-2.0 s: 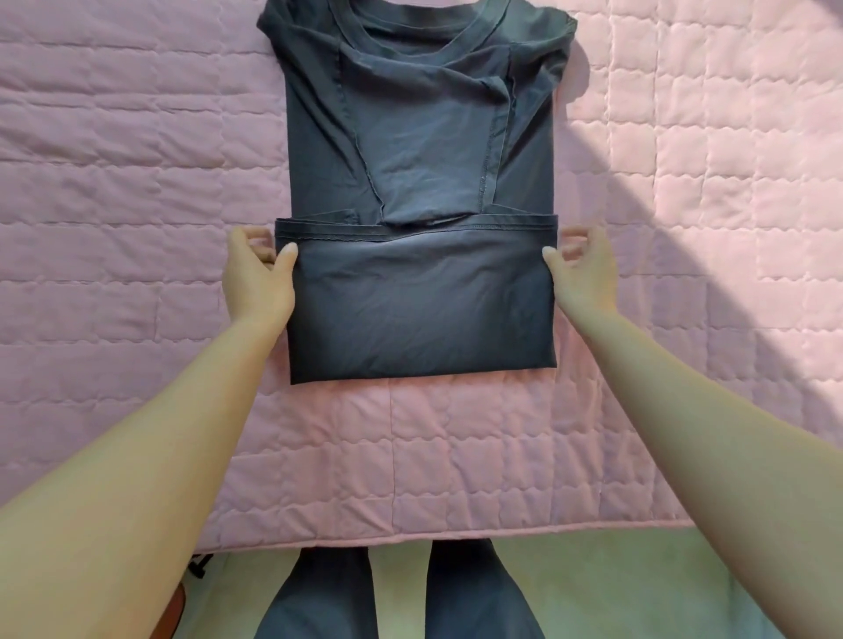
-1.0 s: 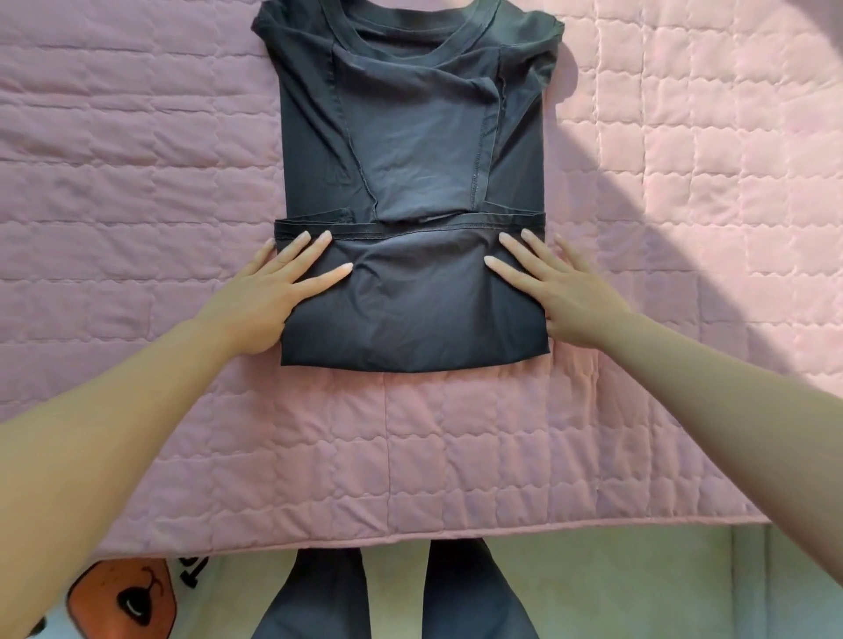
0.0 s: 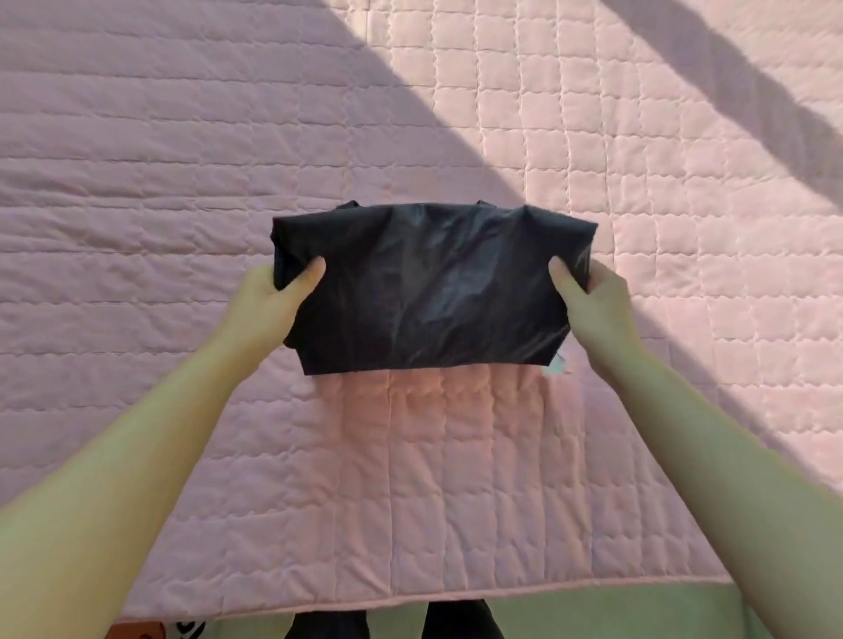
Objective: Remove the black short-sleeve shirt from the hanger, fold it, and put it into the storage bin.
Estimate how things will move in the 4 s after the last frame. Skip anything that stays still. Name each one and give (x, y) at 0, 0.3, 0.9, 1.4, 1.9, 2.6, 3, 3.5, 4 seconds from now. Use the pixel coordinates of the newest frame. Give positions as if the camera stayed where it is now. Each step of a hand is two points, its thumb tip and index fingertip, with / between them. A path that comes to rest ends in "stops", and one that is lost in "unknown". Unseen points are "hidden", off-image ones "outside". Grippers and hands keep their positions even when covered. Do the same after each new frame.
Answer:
black short-sleeve shirt: (429, 287) (423, 285) (424, 287) (406, 350) (247, 538) outside outside outside outside
left hand: (322, 256)/(324, 261) (308, 262)/(303, 274) (322, 262)/(308, 271) (274, 362)/(258, 361) outside outside outside outside outside
right hand: (556, 257)/(548, 262) (514, 259)/(515, 267) (506, 264)/(522, 273) (502, 303)/(512, 325) (297, 454)/(323, 466) outside outside (58, 614)/(69, 590) (86, 610)/(21, 638)

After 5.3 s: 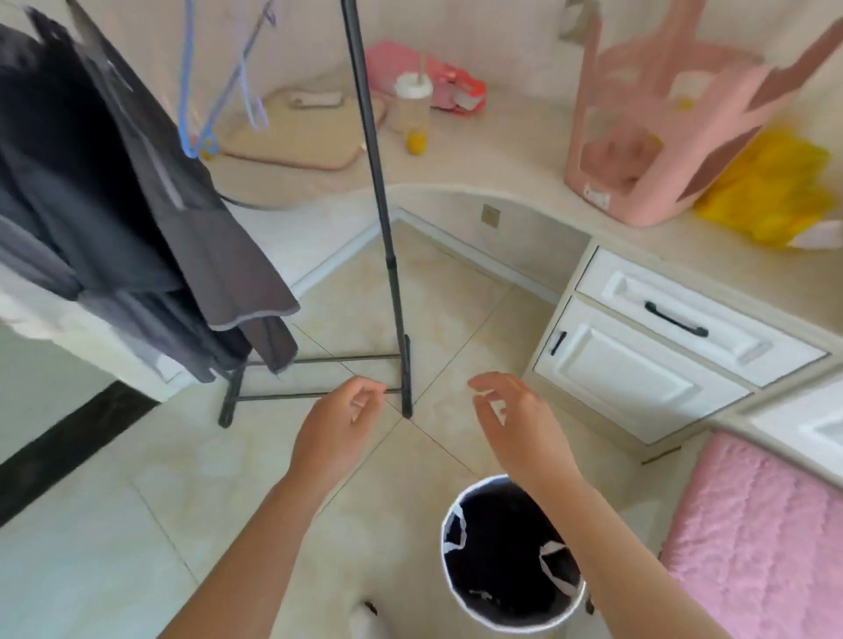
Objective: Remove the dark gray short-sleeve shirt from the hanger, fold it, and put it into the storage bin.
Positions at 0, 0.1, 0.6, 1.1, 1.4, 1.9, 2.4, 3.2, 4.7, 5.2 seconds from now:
dark gray short-sleeve shirt: (204, 231) (204, 231) (204, 231) (204, 231) (204, 231) (212, 207) (222, 200) (272, 307) (229, 262) (176, 277)
pale pink wire hanger: hidden hidden outside outside outside outside outside (48, 64) (29, 60) outside
left hand: (379, 394)/(386, 396) (333, 383)/(343, 384) outside outside outside (18, 18)/outside outside (87, 94)/(111, 97) outside outside
right hand: (480, 395)/(466, 382) (448, 373)/(431, 362) (106, 273)/(87, 272) outside outside outside outside (96, 37)/(93, 98) (159, 99)/(139, 138) outside

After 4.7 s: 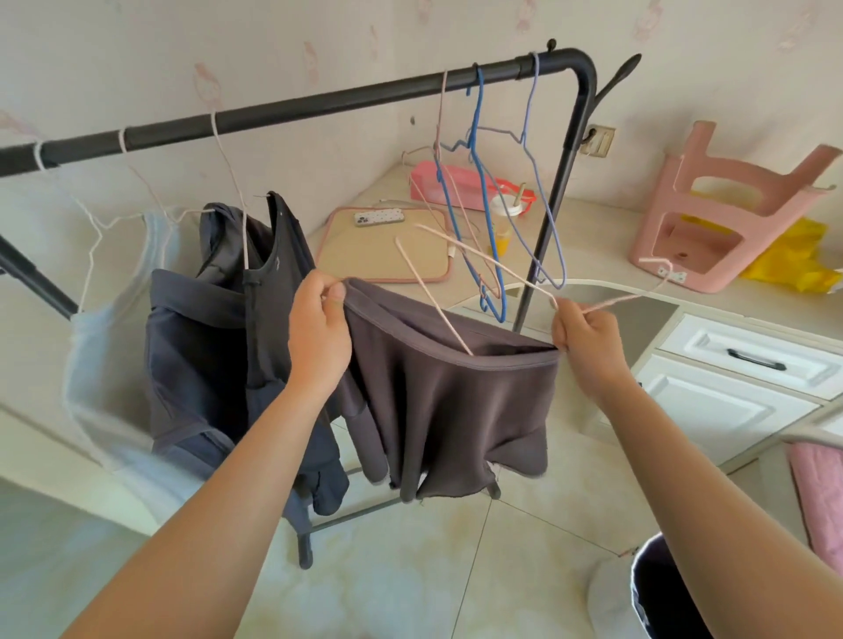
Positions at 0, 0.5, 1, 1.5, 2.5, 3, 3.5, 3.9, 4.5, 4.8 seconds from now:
dark gray short-sleeve shirt: (448, 402) (380, 424) (342, 424) (343, 405) (523, 537) outside outside outside hidden hidden
pale pink wire hanger: (520, 296) (415, 228) (390, 182) (370, 192) (382, 272) hidden hidden hidden hidden hidden
left hand: (334, 285)/(342, 300) (342, 289)/(354, 304) (317, 293)/(327, 306) (311, 271)/(323, 278) (596, 456)/(596, 476) outside outside outside unknown
right hand: (554, 298)/(563, 335) (453, 209)/(453, 251) (395, 162)/(393, 168) (385, 197)/(369, 198) (622, 603)/(598, 541) outside unknown

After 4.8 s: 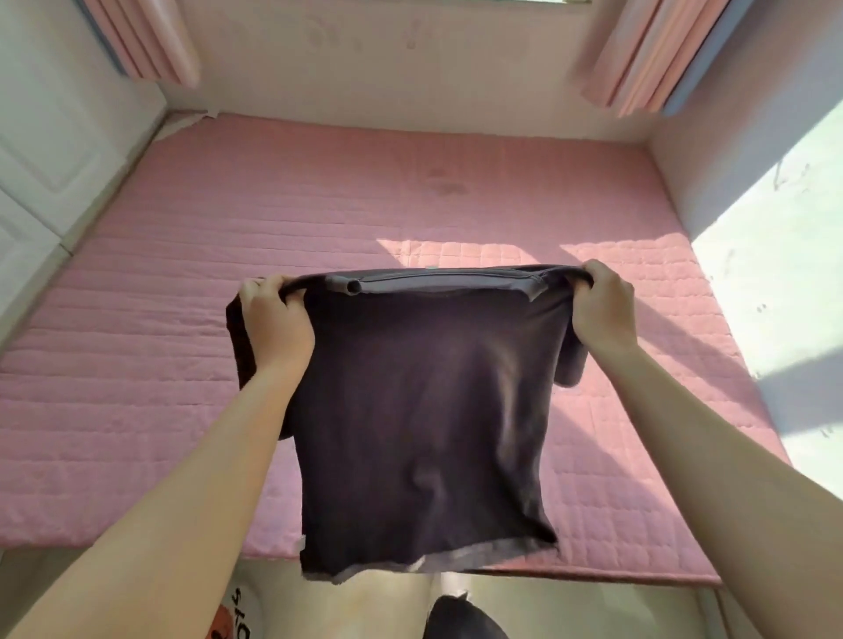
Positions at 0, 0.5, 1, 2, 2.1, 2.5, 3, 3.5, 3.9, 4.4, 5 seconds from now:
dark gray short-sleeve shirt: (424, 422) (421, 367) (422, 396) (422, 404) (421, 405) (427, 404) (425, 404) (419, 405) (423, 414) (423, 414) (408, 391)
left hand: (290, 285)/(293, 284) (352, 256)/(347, 254) (377, 409)/(383, 402) (329, 542)/(340, 527) (324, 543)/(339, 527) (308, 548)/(325, 533) (292, 539)/(303, 515) (284, 554)/(291, 537) (346, 465)/(346, 446) (308, 366)/(299, 362) (289, 334)/(288, 326)
right hand: (585, 278)/(575, 289) (505, 255)/(499, 262) (475, 401)/(469, 400) (532, 518)/(520, 506) (541, 518)/(528, 509) (560, 532)/(547, 522) (551, 518)/(539, 517) (548, 540)/(541, 530) (468, 465)/(456, 455) (376, 372)/(371, 370) (392, 293)/(402, 272)

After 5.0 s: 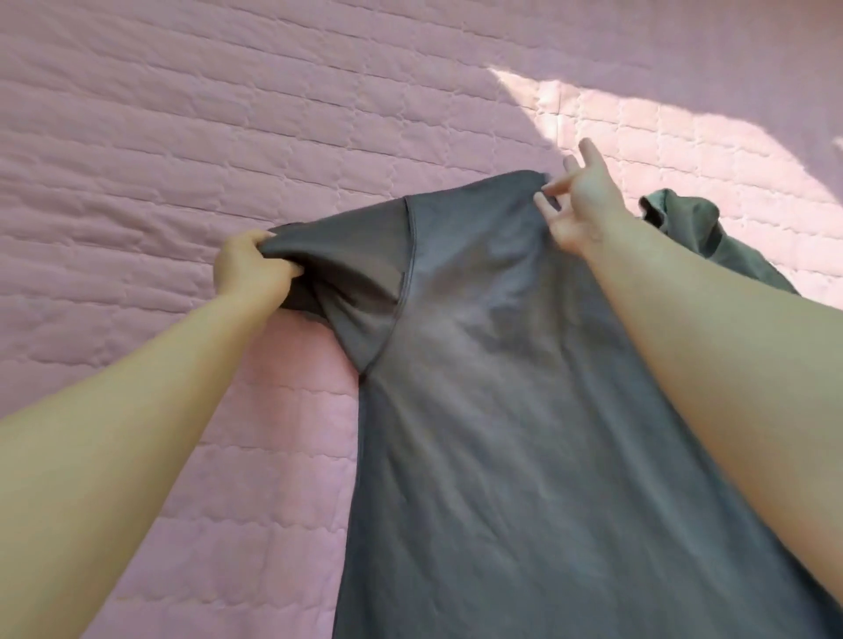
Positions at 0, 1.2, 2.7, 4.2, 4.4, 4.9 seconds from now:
dark gray short-sleeve shirt: (553, 422) (560, 440) (523, 418) (566, 456) (615, 458) (590, 461)
left hand: (296, 270)/(292, 249) (373, 276)/(369, 255) (267, 354)/(258, 341) (424, 319)/(419, 315) (578, 378)/(577, 347) (475, 517)/(449, 488)
right hand: (556, 198)/(578, 146) (422, 244)/(422, 240) (280, 270)/(252, 258) (398, 252)/(382, 243) (567, 257)/(557, 249) (577, 369)/(589, 362)

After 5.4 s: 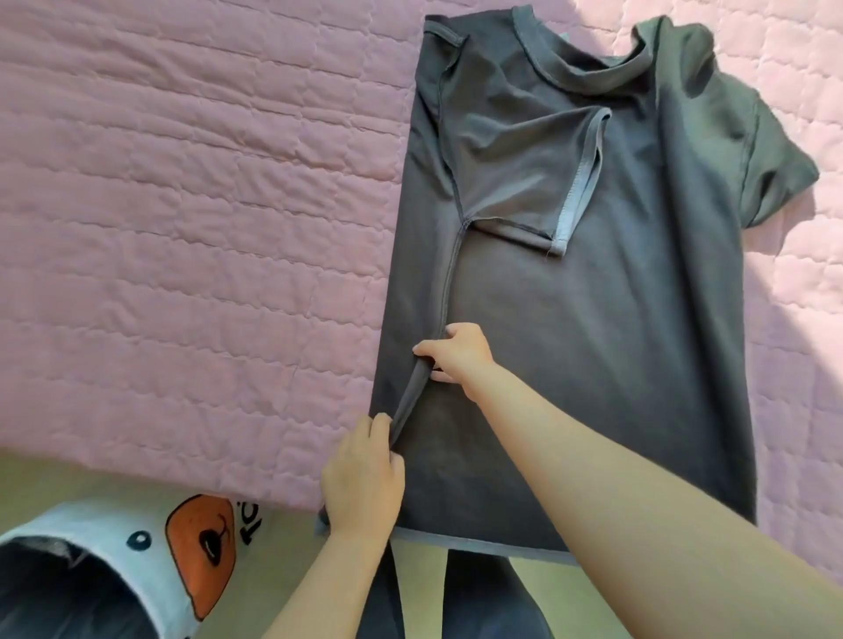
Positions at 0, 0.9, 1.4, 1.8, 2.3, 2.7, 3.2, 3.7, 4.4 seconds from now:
dark gray short-sleeve shirt: (566, 296) (576, 304) (564, 302) (572, 297) (575, 296) (576, 296) (606, 290) (609, 297) (587, 274)
left hand: (392, 463)/(389, 432) (449, 396)/(444, 353) (469, 235)/(478, 214) (529, 215)/(529, 186) (615, 256)/(649, 195) (607, 259)/(654, 200) (685, 281)/(750, 204) (673, 283)/(741, 209) (645, 51)/(646, 112)
right hand: (413, 350)/(432, 346) (519, 329)/(528, 316) (567, 198)/(566, 195) (756, 184)/(771, 172) (836, 163)/outside outside (813, 235)/(820, 211) outside (587, 198)/(611, 146)

